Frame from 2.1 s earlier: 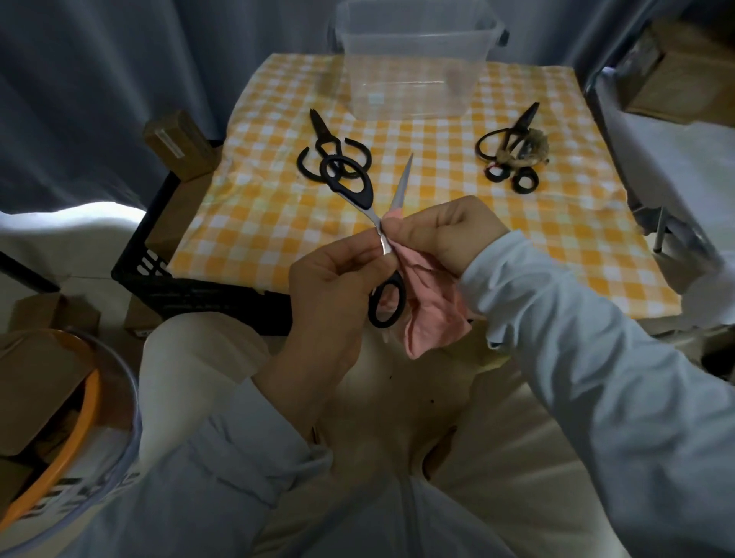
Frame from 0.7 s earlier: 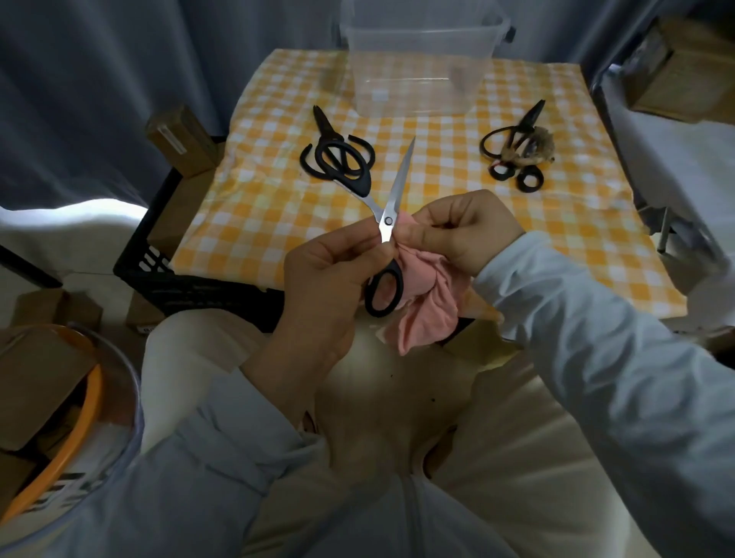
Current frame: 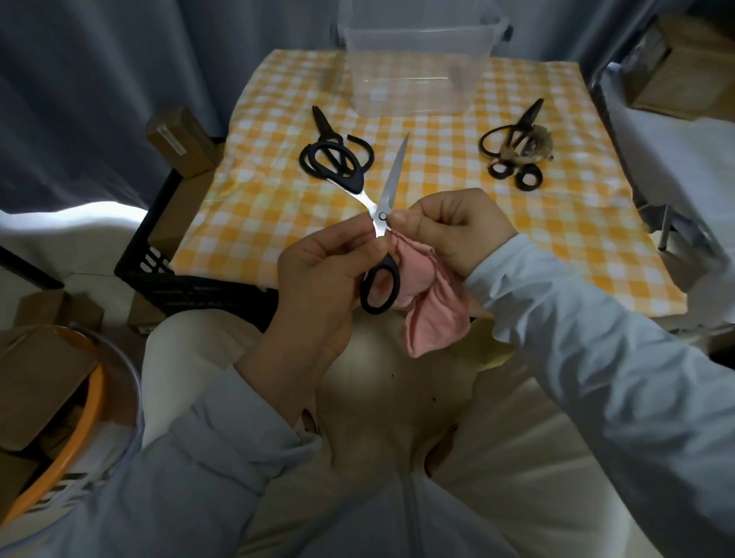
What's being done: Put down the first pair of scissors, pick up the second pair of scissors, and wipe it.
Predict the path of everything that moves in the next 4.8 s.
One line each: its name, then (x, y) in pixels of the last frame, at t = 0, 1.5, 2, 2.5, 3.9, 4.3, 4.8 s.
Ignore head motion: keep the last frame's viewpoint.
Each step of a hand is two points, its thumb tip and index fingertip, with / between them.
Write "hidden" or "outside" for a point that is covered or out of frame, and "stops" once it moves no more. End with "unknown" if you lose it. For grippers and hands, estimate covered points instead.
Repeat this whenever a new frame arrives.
black-handled silver scissors: (381, 215) (377, 222) (382, 216) (377, 217) (371, 211) (365, 206) (360, 208)
pink cloth: (430, 292) (418, 290) (428, 298) (429, 297) (427, 292) (423, 296) (465, 296)
left hand: (382, 241)/(382, 217) (378, 248)/(371, 217) (386, 247)/(384, 216) (381, 243)/(377, 216) (371, 237)/(367, 211) (367, 233)/(360, 201) (363, 237)/(360, 214)
right hand: (388, 211)/(408, 245) (388, 233)/(392, 241) (379, 223)/(414, 240) (376, 211)/(414, 237) (401, 242)/(408, 247) (400, 256)/(404, 249) (440, 217)/(465, 255)

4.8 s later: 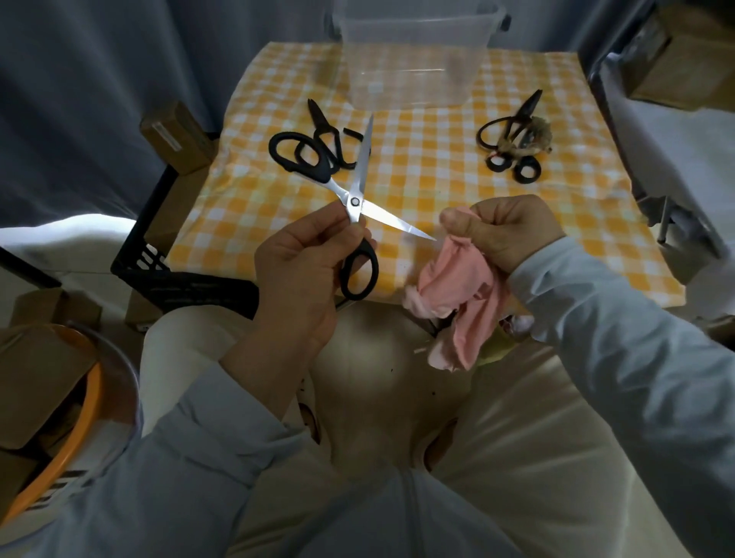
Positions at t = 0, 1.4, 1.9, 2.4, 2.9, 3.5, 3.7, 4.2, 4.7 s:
black-handled silver scissors: (355, 201) (366, 196) (362, 193) (355, 188) (352, 182) (355, 187) stops
pink cloth: (462, 290) (427, 284) (425, 282) (419, 279) (417, 275) (422, 280) stops
left hand: (359, 231)/(356, 207) (369, 225)/(363, 194) (365, 222)/(355, 189) (360, 219)/(350, 191) (358, 212)/(348, 180) (361, 217)/(351, 187) stops
right hand: (436, 209)/(462, 248) (421, 239)/(416, 231) (425, 238)/(416, 228) (418, 234)/(413, 223) (420, 235)/(407, 219) (420, 234)/(413, 224) (414, 231)/(409, 221) (419, 232)/(412, 224) (412, 231)/(411, 225)

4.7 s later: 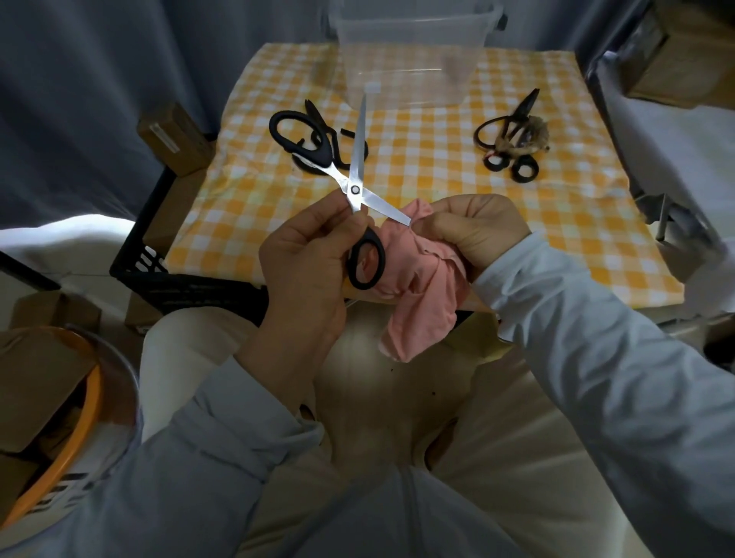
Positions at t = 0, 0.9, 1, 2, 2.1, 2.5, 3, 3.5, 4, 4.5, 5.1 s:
black-handled silver scissors: (355, 190) (352, 193) (351, 192) (351, 192) (359, 195) (357, 202) (355, 212) (370, 237) (387, 237) (388, 238) (391, 245)
pink cloth: (421, 281) (419, 282) (418, 282) (421, 277) (418, 278) (415, 264) (412, 268) (447, 272) (419, 279) (416, 284) (421, 300)
left hand: (362, 218)/(346, 188) (360, 222)/(350, 197) (360, 221)/(350, 194) (357, 222)/(351, 200) (362, 226)/(353, 203) (362, 228)/(353, 210) (357, 237)/(348, 220) (365, 246)/(379, 245) (385, 248)/(390, 235) (385, 247)/(389, 231) (395, 256)/(393, 241)
right hand: (410, 231)/(408, 226) (419, 239)/(410, 229) (413, 235)/(409, 227) (421, 195)/(425, 232) (427, 190)/(428, 223) (452, 198)/(438, 211) (418, 211)/(408, 210) (457, 206)/(461, 209) (407, 210)/(404, 227) (397, 236)/(411, 215) (389, 227)/(390, 248)

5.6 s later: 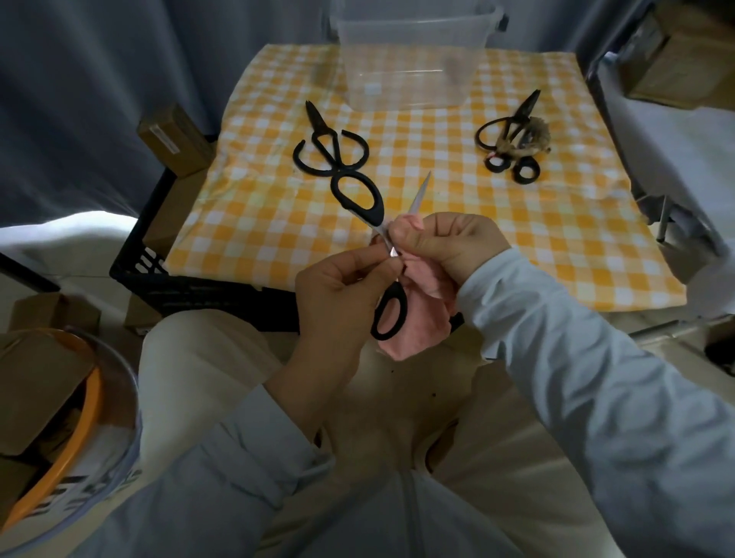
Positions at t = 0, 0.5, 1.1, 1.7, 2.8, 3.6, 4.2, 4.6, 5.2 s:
black-handled silver scissors: (392, 245) (390, 241) (398, 245) (400, 245) (401, 248) (401, 250) (409, 260) (393, 278) (403, 261)
pink cloth: (421, 299) (422, 293) (430, 289) (435, 285) (430, 285) (431, 283) (437, 261) (455, 262) (433, 288)
left hand: (396, 261)/(397, 243) (394, 257)/(396, 238) (403, 262)/(402, 249) (397, 261)/(398, 246) (403, 268)/(404, 250) (404, 269)/(407, 253) (402, 274)/(403, 260) (387, 290)/(393, 280) (394, 278)/(400, 265)
right hand: (389, 229)/(407, 244) (382, 236)/(400, 239) (392, 201)/(414, 240) (421, 227)/(410, 222) (412, 234)/(409, 239) (410, 227)/(413, 244) (419, 197)/(435, 223) (473, 180)/(475, 209) (439, 239)/(417, 242)

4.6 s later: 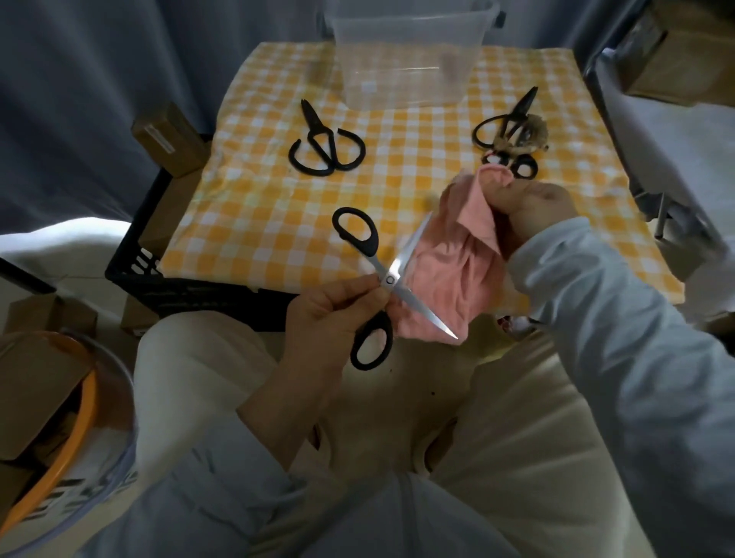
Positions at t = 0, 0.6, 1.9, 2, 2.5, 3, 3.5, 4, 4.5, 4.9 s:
black-handled silver scissors: (389, 280) (399, 262) (406, 258) (404, 261) (406, 262) (401, 264) (400, 255) (408, 256) (389, 278) (390, 261)
pink cloth: (452, 262) (431, 289) (430, 296) (429, 300) (429, 280) (421, 290) (421, 285) (427, 275) (444, 269) (419, 297)
left hand: (384, 292)/(390, 282) (390, 280)/(397, 266) (406, 273)/(409, 255) (400, 274)/(406, 259) (403, 274)/(406, 262) (399, 274)/(399, 263) (398, 267)/(396, 257) (401, 270)/(402, 257) (384, 290)/(394, 283) (387, 277)/(390, 263)
right hand: (470, 179)/(473, 209) (436, 240)/(414, 243) (403, 244)/(414, 254) (410, 250)/(412, 255) (419, 210)/(417, 221) (398, 235)/(401, 240) (400, 238)/(395, 238) (416, 218)/(409, 219) (453, 182)/(449, 195) (419, 256)/(395, 245)

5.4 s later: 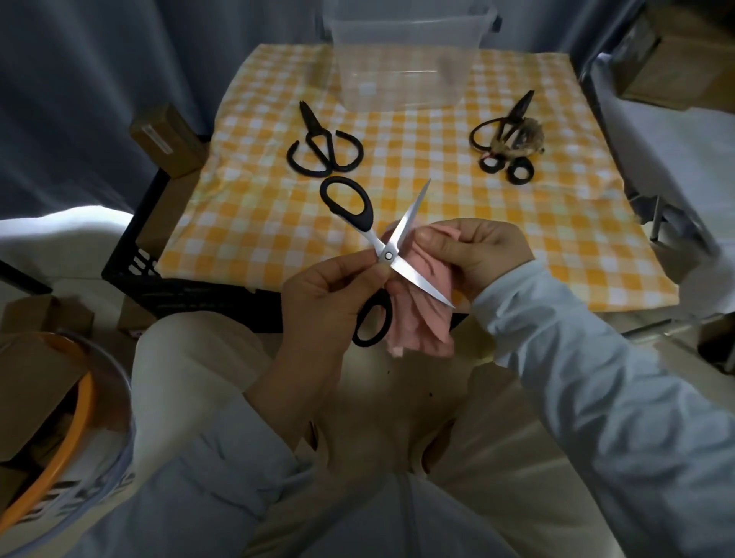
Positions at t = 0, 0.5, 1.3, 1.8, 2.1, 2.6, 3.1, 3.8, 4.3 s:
black-handled silver scissors: (388, 255) (389, 252) (386, 247) (368, 230) (371, 217) (378, 219) (388, 213) (353, 220) (354, 220)
pink cloth: (421, 295) (419, 300) (415, 307) (422, 291) (429, 299) (430, 293) (427, 306) (417, 277) (430, 261)
left hand: (381, 268)/(383, 255) (386, 269)/(385, 249) (382, 262)/(383, 250) (361, 241)/(364, 232) (359, 231)/(362, 213) (353, 222)/(356, 211) (337, 219)/(332, 211) (356, 227)/(366, 230) (351, 227)/(364, 229)
right hand: (411, 242)/(408, 241) (390, 259)/(399, 254) (394, 260)/(391, 245) (419, 231)/(417, 224) (424, 229)/(419, 232) (425, 206)/(390, 245) (410, 262)/(410, 249) (447, 219)/(443, 227) (463, 202)/(452, 189)

